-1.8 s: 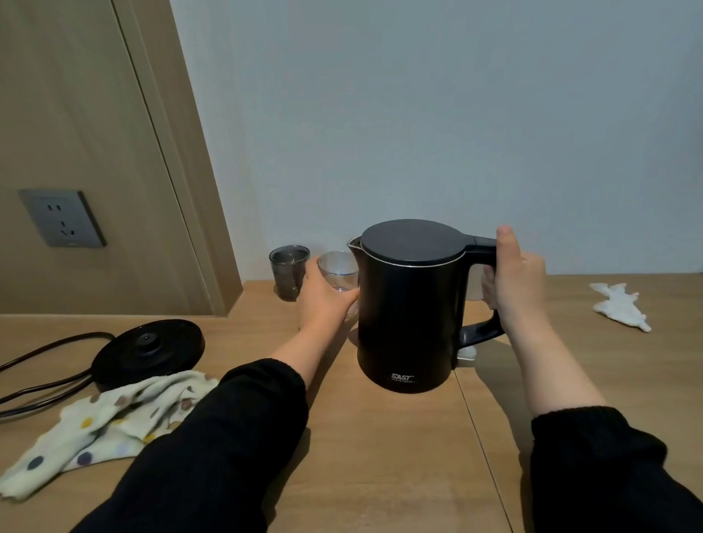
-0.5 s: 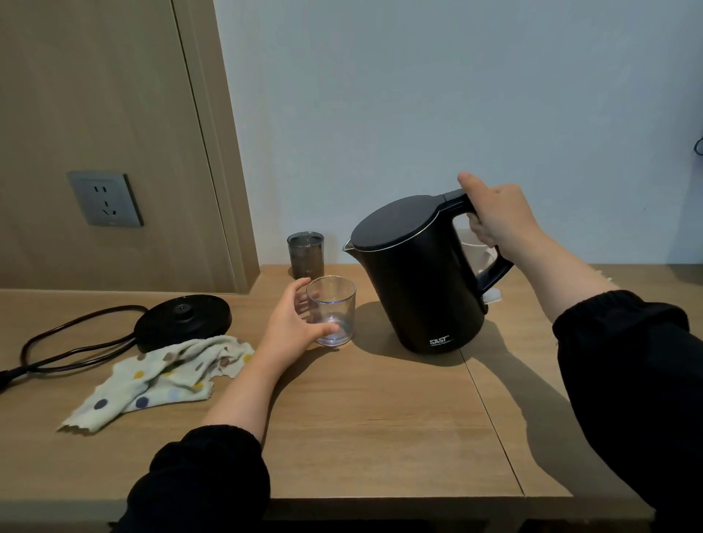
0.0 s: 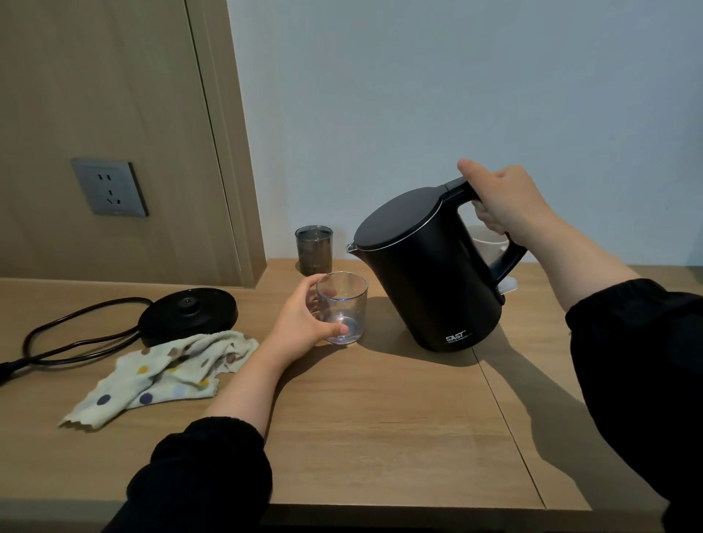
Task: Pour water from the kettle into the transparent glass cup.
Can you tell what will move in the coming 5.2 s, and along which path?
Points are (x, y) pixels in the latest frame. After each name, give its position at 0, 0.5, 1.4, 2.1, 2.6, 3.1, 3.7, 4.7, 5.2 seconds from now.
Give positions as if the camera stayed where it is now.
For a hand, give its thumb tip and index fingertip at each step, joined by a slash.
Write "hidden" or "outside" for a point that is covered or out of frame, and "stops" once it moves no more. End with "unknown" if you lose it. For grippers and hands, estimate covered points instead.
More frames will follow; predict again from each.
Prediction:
left hand: (351, 330)/(332, 278) (351, 330)/(332, 277) (346, 326)/(325, 275) stops
right hand: (459, 163)/(495, 189) (453, 161)/(488, 189) (443, 162)/(481, 184) (440, 160)/(479, 181) (436, 160)/(476, 180) (434, 160)/(473, 180) (433, 160)/(473, 179) stops

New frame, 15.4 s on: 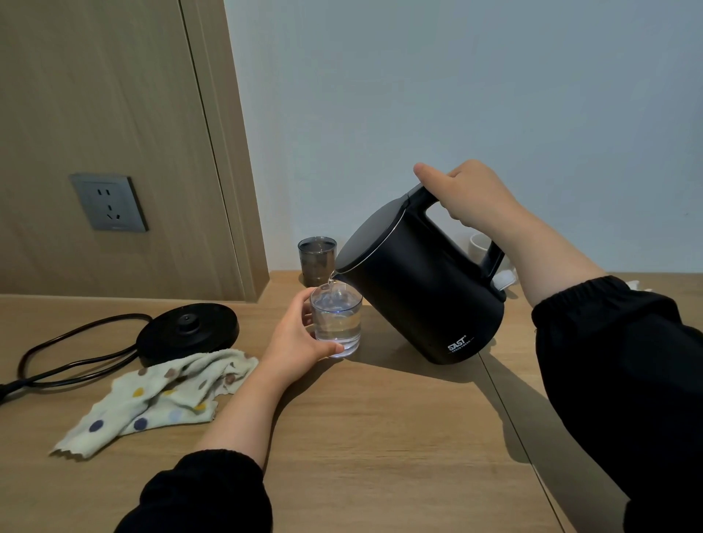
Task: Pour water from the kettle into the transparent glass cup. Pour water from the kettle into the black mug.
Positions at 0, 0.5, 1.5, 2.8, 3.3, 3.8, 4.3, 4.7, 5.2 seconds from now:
black electric kettle: (420, 281) (420, 281) (434, 285) (464, 298) (463, 297) (465, 295) (464, 297) (506, 295) (530, 294)
transparent glass cup: (336, 319) (336, 318) (340, 319) (358, 295) (366, 267) (366, 262) (360, 255) stops
left hand: (346, 345)/(324, 287) (346, 347)/(324, 286) (354, 346)/(329, 286) (383, 299)/(342, 265) (388, 270)/(349, 246) (385, 264)/(350, 246) (387, 276)/(342, 258) (432, 292)/(406, 260) (442, 268)/(398, 245)
right hand: (417, 168)/(463, 184) (419, 167)/(463, 183) (457, 171)/(503, 196) (556, 223)/(561, 265) (556, 224)/(561, 264) (560, 223)/(564, 267) (556, 221)/(560, 263) (611, 227)/(621, 265) (638, 229)/(648, 272)

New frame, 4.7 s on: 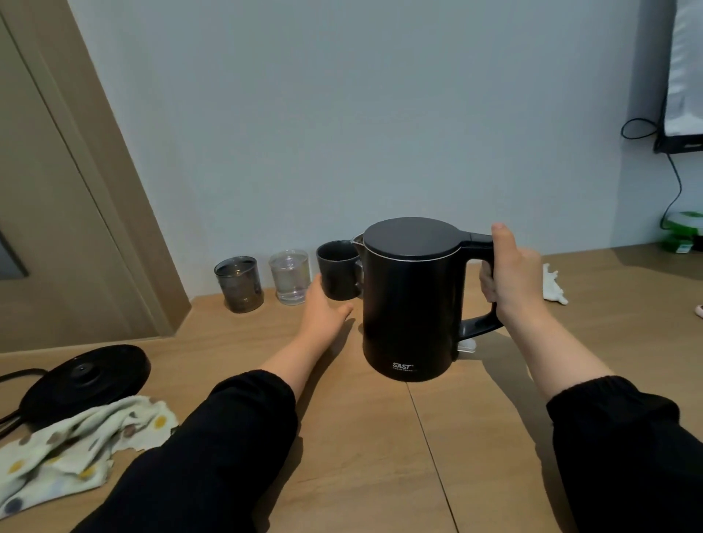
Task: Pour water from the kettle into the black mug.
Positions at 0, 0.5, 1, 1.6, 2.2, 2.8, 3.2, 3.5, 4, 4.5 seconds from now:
black electric kettle: (411, 300) (434, 296) (434, 297) (413, 301) (324, 312) stops
black mug: (341, 269) (343, 267) (345, 275) (311, 335) (242, 365) stops
left hand: (355, 301)/(328, 271) (365, 275)/(322, 256) (365, 281)/(326, 254) (331, 351)/(296, 301) (258, 390)/(232, 330) (244, 390)/(226, 332) (247, 386)/(228, 328) stops
right hand: (492, 226)/(506, 260) (517, 224)/(530, 265) (519, 223)/(527, 268) (490, 227)/(503, 265) (351, 199)/(398, 228) (318, 193)/(361, 207) (315, 191)/(357, 204) (310, 192)/(352, 203) (308, 193)/(351, 208) (304, 193)/(347, 206)

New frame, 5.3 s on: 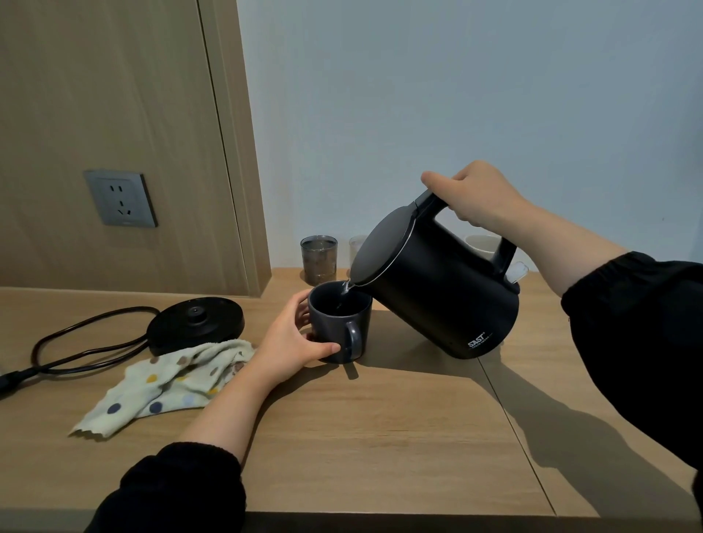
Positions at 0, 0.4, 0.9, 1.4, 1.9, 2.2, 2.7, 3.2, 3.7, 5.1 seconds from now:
right hand: (425, 178)/(469, 187) (424, 176)/(469, 183) (420, 176)/(464, 183) (423, 179)/(466, 185) (421, 178)/(464, 185) (418, 176)/(462, 183) (416, 175)/(460, 182) (416, 175)/(460, 181) (416, 176)/(460, 181) (410, 173)/(456, 178)

